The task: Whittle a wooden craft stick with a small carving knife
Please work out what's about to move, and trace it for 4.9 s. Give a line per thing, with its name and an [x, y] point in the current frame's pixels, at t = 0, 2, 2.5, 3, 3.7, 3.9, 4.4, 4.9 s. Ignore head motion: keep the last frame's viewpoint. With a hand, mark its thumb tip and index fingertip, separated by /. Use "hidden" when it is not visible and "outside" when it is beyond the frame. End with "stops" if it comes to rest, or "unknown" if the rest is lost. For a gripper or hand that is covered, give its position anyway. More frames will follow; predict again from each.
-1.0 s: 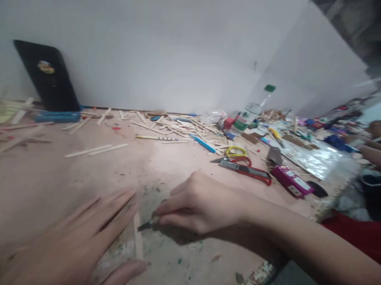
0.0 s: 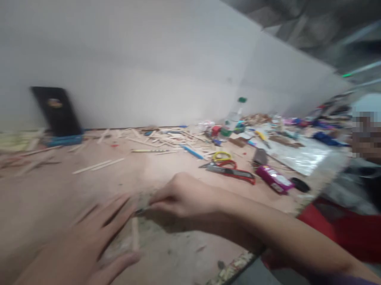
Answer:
small wooden-handled carving knife: [145, 210] hidden [150, 233] [151, 232] [153, 227] stops
flat wooden craft stick: [135, 234] [145, 247] [147, 246] [146, 245] [145, 246] [145, 246] [145, 245] [138, 244]
left hand: [133, 254]/[135, 206] [151, 271]/[146, 218] [154, 271]/[147, 216] [152, 276]/[145, 216] [150, 274]/[145, 216] [150, 274]/[144, 216] [151, 274]/[145, 217] [143, 259]/[144, 213]

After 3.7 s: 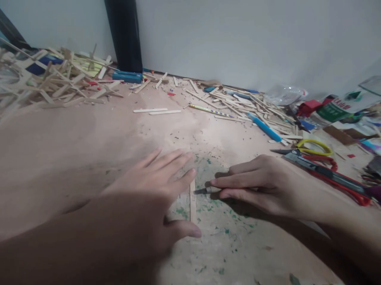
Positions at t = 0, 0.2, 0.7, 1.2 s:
left hand: [197, 229]/[194, 172] [197, 230]/[194, 172] [198, 230]/[194, 174] [199, 217]/[201, 170]

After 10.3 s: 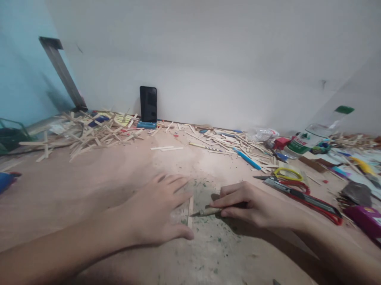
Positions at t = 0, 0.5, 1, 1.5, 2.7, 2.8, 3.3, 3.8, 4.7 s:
flat wooden craft stick: [190, 213] [192, 213] [192, 214] [193, 214] [191, 214] [192, 213] [191, 214] [192, 213] [201, 220]
left hand: [193, 239]/[193, 196] [195, 239]/[195, 197] [195, 240]/[194, 197] [196, 242]/[194, 198] [192, 243]/[195, 198] [191, 243]/[194, 197] [192, 243]/[195, 198] [192, 240]/[195, 198] [184, 212]/[184, 225]

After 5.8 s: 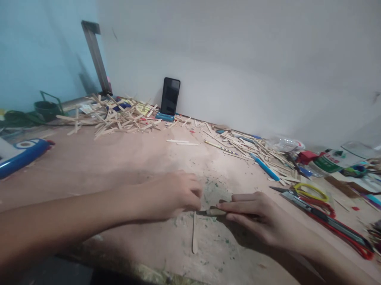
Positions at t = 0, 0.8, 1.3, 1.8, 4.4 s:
small wooden-handled carving knife: [215, 212] [225, 203] [224, 208] [229, 185] [213, 207]
flat wooden craft stick: [195, 231] [201, 200] [204, 206] stops
left hand: [195, 208]/[195, 213] [195, 206]/[208, 196] [199, 225]/[212, 197] [202, 228]/[205, 197] [205, 227]/[205, 191]
right hand: [224, 213]/[209, 212] [230, 205]/[218, 206] [231, 208]/[218, 210] [234, 185]/[224, 189] [228, 215]/[216, 215]

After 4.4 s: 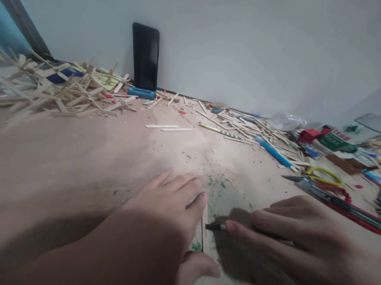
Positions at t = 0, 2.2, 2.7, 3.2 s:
small wooden-handled carving knife: [223, 227] hidden hidden [253, 264]
flat wooden craft stick: [205, 230] [204, 237] [221, 238] [230, 251]
left hand: [214, 262]/[207, 199] [185, 200]/[205, 207] [195, 229]/[206, 253] [203, 250]/[239, 253]

